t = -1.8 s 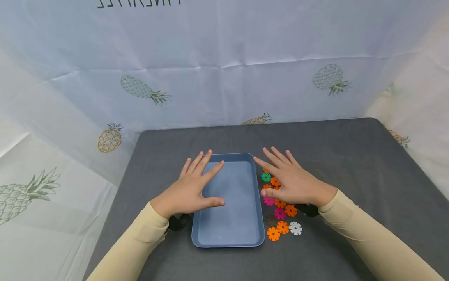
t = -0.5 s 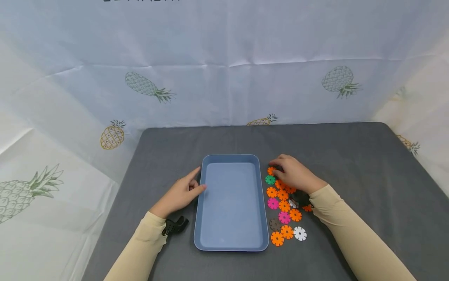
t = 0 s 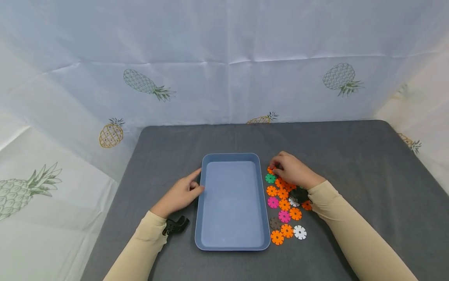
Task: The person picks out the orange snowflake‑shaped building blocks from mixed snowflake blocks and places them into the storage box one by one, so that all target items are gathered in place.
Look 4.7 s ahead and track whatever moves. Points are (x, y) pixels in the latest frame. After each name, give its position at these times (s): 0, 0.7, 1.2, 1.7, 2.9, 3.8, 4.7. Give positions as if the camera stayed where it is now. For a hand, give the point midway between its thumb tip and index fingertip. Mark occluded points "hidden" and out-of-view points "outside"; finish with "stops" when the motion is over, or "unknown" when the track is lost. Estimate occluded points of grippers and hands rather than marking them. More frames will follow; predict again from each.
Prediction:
orange snowflake block: (271, 169) (273, 168) (273, 164) (258, 153) (215, 158) (213, 162) (211, 165)
right hand: (272, 170) (272, 170) (275, 164) (262, 154) (217, 158) (215, 162) (213, 165)

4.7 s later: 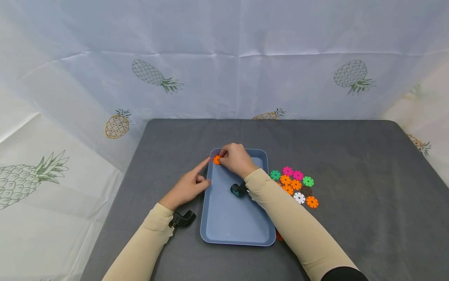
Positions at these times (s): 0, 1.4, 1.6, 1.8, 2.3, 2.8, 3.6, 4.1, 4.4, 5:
orange snowflake block: (277, 188) (277, 188) (277, 188) (277, 188) (277, 188) (277, 188) (277, 188) (276, 187) (276, 187) (272, 170)
right hand: (219, 160) (215, 154) (214, 160) (217, 168) (238, 172) (259, 170) (278, 187) (277, 190) (277, 189) (275, 174)

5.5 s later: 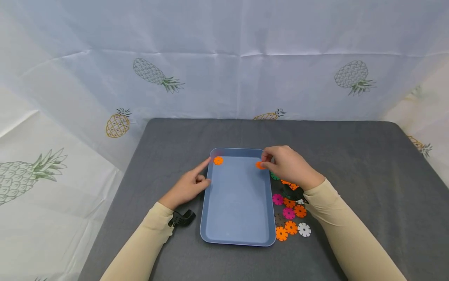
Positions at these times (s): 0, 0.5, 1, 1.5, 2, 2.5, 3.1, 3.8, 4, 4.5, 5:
orange snowflake block: (261, 165) (244, 162) (230, 160) (220, 164) (218, 169) stops
right hand: (263, 166) (245, 163) (231, 160) (222, 164) (219, 170) (220, 170) (220, 172) (222, 171) (223, 169) (225, 170) (228, 172)

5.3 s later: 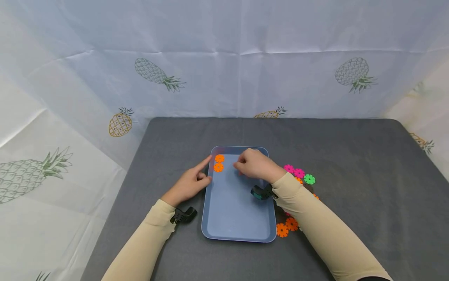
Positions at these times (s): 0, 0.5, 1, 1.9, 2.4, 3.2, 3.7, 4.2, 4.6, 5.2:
orange snowflake block: (287, 177) (287, 177) (287, 177) (286, 177) (286, 177) (285, 171) (263, 164) (246, 166) (237, 168) (225, 171)
right hand: (236, 171) (251, 171) (266, 168) (286, 177) (286, 179) (286, 172) (268, 166) (250, 168) (240, 170) (228, 173)

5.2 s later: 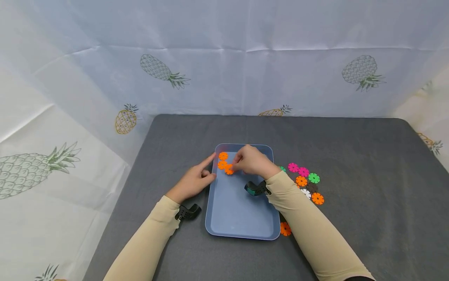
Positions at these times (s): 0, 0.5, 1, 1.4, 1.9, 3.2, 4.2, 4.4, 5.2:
orange snowflake block: (229, 169) (224, 172) stops
right hand: (232, 171) (227, 175) (228, 177) (228, 177) (228, 176) (234, 172) (265, 181) (272, 178) (293, 186)

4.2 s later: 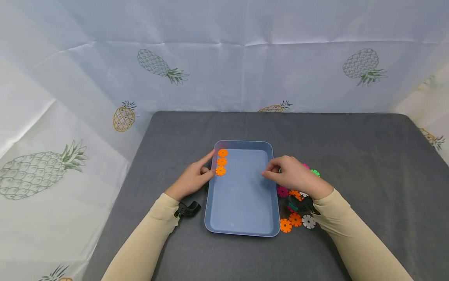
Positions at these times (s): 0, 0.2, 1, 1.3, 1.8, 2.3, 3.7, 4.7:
orange snowflake block: (294, 183) (294, 183) (294, 183) (294, 184) (295, 184) (293, 184) (276, 169) (247, 168)
right hand: (265, 177) (273, 174) (294, 183) (296, 186) (296, 189) (296, 187) (280, 171) (249, 168)

